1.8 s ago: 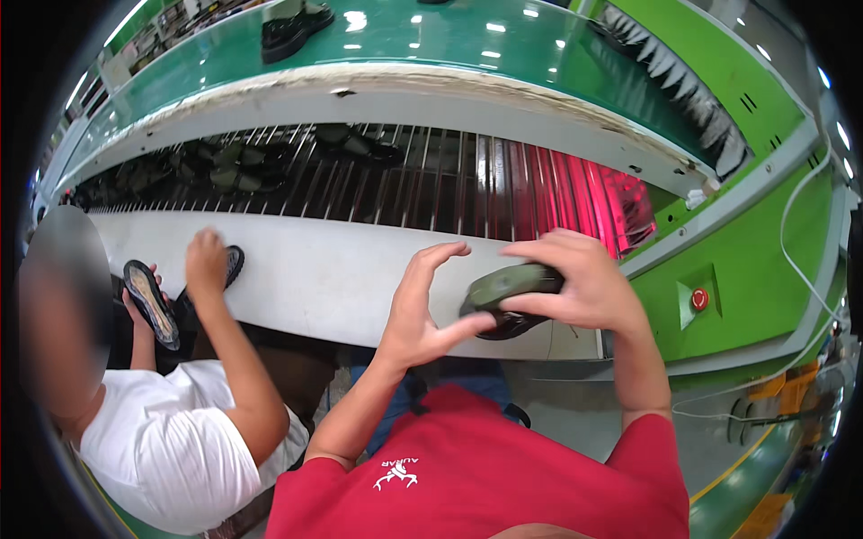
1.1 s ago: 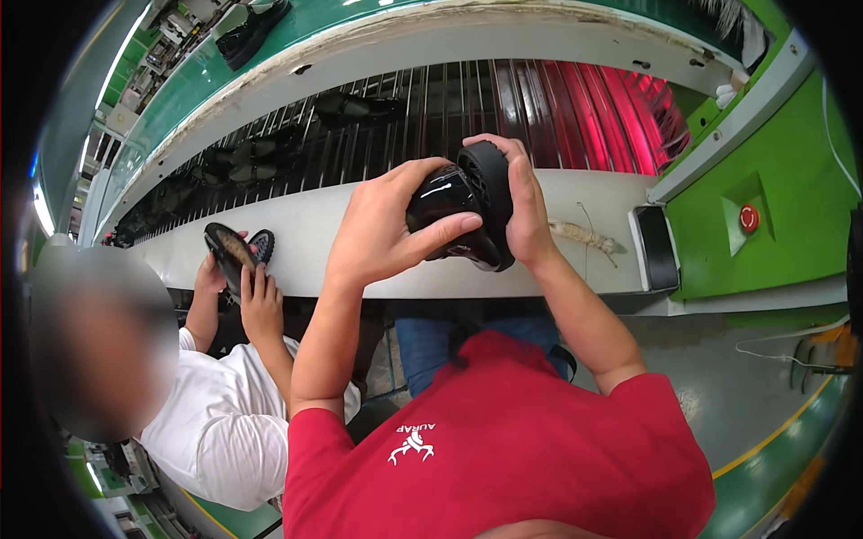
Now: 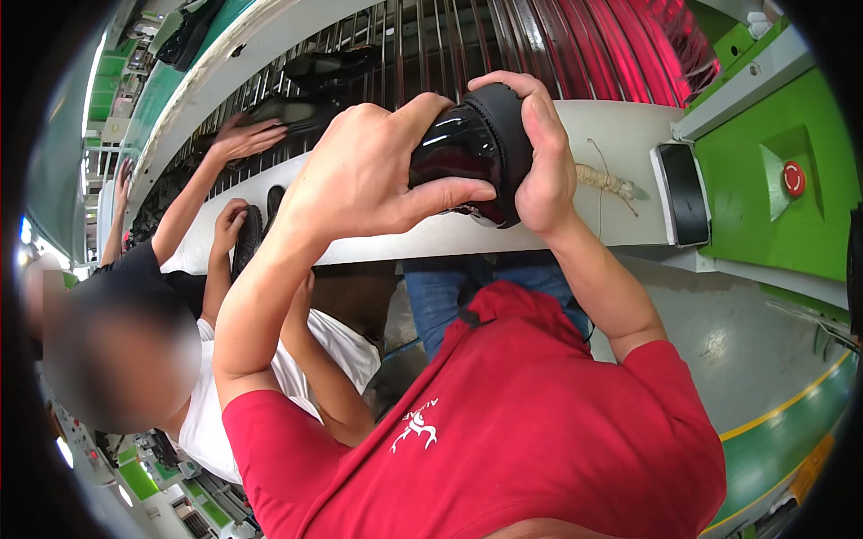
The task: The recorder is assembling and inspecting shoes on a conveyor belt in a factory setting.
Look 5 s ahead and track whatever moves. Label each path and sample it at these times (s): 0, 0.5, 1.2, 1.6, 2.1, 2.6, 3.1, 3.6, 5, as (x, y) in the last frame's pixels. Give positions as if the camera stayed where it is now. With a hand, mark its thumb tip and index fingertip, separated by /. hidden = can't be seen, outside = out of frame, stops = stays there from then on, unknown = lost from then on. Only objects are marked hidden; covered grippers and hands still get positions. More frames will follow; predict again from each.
black patent shoe upper on green last: (452, 155) (481, 161) (494, 278) (494, 295) (396, 219) (412, 209) (412, 219) (422, 216) (441, 183)
black rubber sole: (508, 146) (527, 149) (545, 239) (526, 255) (415, 255) (430, 237) (424, 242) (434, 241) (438, 218)
left hand: (477, 195)/(444, 117) (499, 211)/(463, 127) (540, 312)/(477, 234) (536, 320)/(481, 270) (307, 214)/(356, 188) (440, 258)/(394, 197) (441, 262)/(405, 201) (436, 265)/(402, 191) (400, 223)/(337, 169)
right hand: (539, 100)/(479, 85) (538, 128)/(504, 97) (588, 272)/(541, 192) (567, 323)/(539, 240) (462, 261)/(441, 145) (467, 228)/(440, 216) (460, 231)/(441, 213) (463, 235)/(451, 177) (479, 223)/(455, 155)

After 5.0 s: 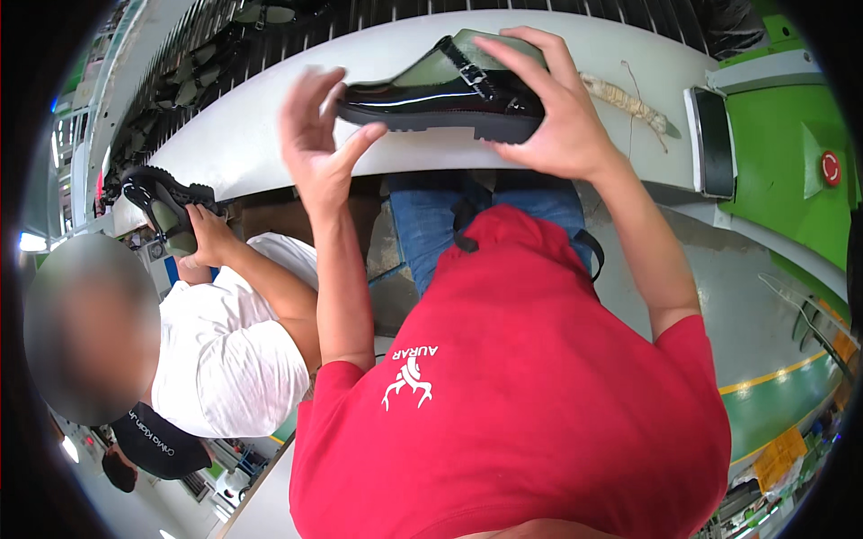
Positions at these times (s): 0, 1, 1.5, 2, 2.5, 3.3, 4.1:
black patent shoe upper on green last: (452, 81) (473, 91) (481, 94) (445, 103) (448, 105) (430, 110) (421, 108)
black rubber sole: (445, 121) (468, 129) (482, 127) (458, 131) (458, 132) (462, 130) (452, 124)
string-wrapped hand tool: (627, 104) (627, 104) (649, 47) (516, 36) (490, 91) (462, 90) (454, 85)
left hand: (396, 128)/(320, 66) (452, 157)/(415, 87) (473, 131)/(447, 72) (472, 137)/(441, 79) (466, 143)/(436, 89) (462, 145)/(433, 91) (465, 139)/(440, 86)
right hand: (492, 132)/(475, 48) (508, 154)/(522, 43) (621, 35)/(616, 41) outside/(497, 17) outside/(474, 30) outside/(485, 5) outside/(480, 2)

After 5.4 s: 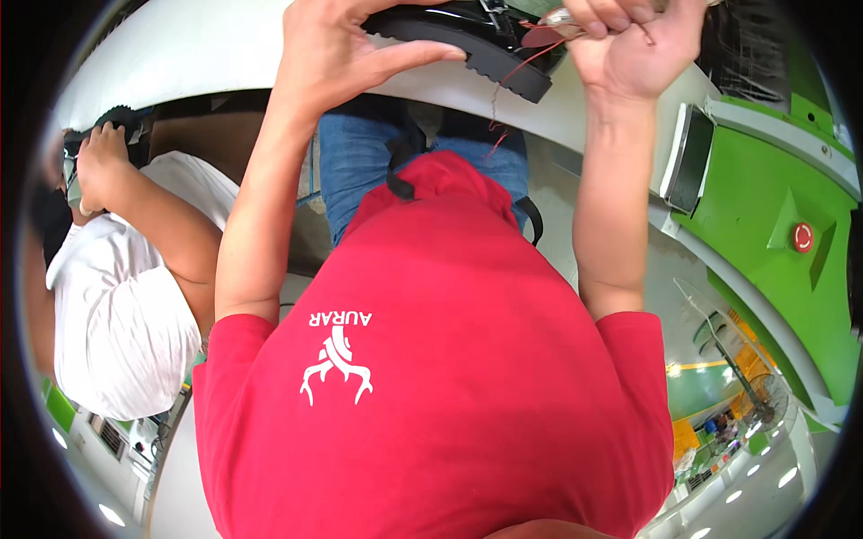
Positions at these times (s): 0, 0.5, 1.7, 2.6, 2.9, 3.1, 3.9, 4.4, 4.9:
black patent shoe upper on green last: (465, 19) (538, 54) (460, 28) (435, 42) (441, 41) (456, 27) hidden hidden hidden
black rubber sole: (472, 51) (525, 84) (487, 99) (417, 92) (418, 83) (432, 72) hidden hidden hidden
string-wrapped hand tool: (593, 19) hidden (730, 162) (630, 104) stops
left hand: (455, 57)/outside (526, 126)/(545, 20) (492, 126)/(557, 13) (351, 10)/outside outside outside (413, 20)/(399, 13) (404, 24)/(391, 20) (406, 19)/(395, 20)

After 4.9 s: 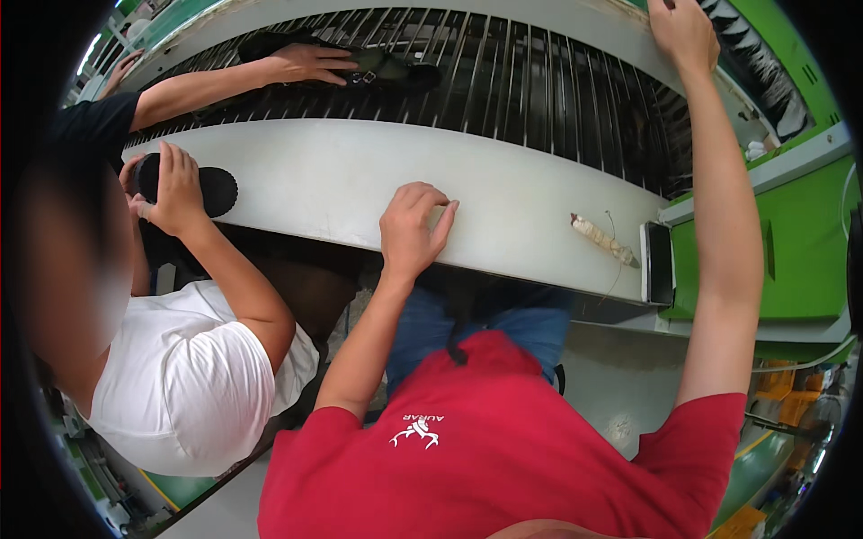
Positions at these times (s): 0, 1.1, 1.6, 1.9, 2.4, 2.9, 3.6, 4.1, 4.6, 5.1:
black strapped shoe on green last: (384, 70) (377, 64) (512, 110) outside outside hidden hidden hidden hidden hidden
left hand: (450, 203)/(443, 203) (365, 99)/(373, 55) (465, 91)/(489, 70) (625, 31)/outside (562, 212)/(561, 200) (557, 205)/(557, 194) (544, 178)/(543, 174) (547, 181)/(544, 177) stops
right hand: outside/(657, 0) outside (508, 161)/(489, 87) unknown

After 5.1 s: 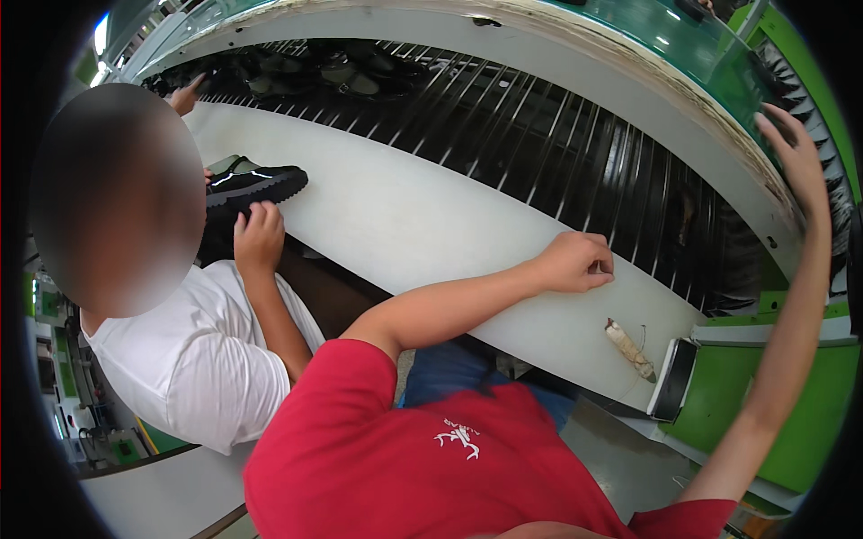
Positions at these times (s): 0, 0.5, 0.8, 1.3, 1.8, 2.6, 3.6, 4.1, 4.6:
black rubber sole: hidden hidden (800, 149) (780, 115) (776, 119) (791, 101) (775, 108) stops
black rubber sole: hidden hidden hidden hidden hidden hidden (836, 209) (820, 202) (647, 224)
left hand: (606, 279)/(603, 275) (609, 281)/(606, 277) (607, 282)/(605, 277) (596, 278)/(594, 272) (598, 258)/(598, 255) (603, 270)/(601, 263) (608, 276)/(606, 271) (606, 274)/(603, 272) (600, 216)/(610, 249)
right hand: (762, 117)/(767, 105) (793, 160)/(809, 157) (791, 156)/(805, 152) (776, 145)/(796, 107) (776, 149)/(787, 138) (801, 147)/(822, 136) (822, 210)/(833, 228) (813, 199)/(824, 219) (707, 295)/(714, 172)

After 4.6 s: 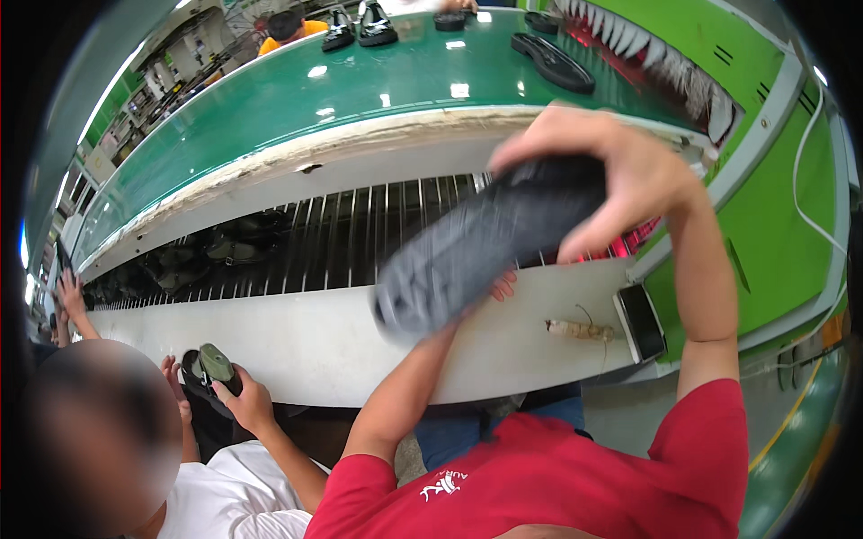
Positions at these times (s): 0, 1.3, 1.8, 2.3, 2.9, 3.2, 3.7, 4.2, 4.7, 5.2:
black rubber sole: (485, 240) (490, 281) (485, 342) (464, 330) (528, 370) (544, 382) (545, 376) (566, 366) (561, 340) (566, 374)
black patent shoe upper on green last: hidden (616, 192) (540, 301) (581, 305) stops
left hand: (483, 249)/(510, 267) (492, 237)/(476, 228) (483, 370)/(487, 350) (451, 293)/(450, 294) (516, 349)/(498, 331) (552, 381)/(541, 356) (496, 294)/(501, 195) outside/(495, 10) (566, 311)/(560, 272) (570, 355)/(561, 319)
right hand: (573, 251)/(510, 166) (630, 168)/(626, 169) (555, 298)/(525, 305) (570, 337)/(562, 306) (523, 358)/(554, 306) (550, 396)/(567, 347) (548, 372)/(550, 343) (559, 347)/(560, 330) (566, 308)/(578, 290) (630, 353)/(601, 312)

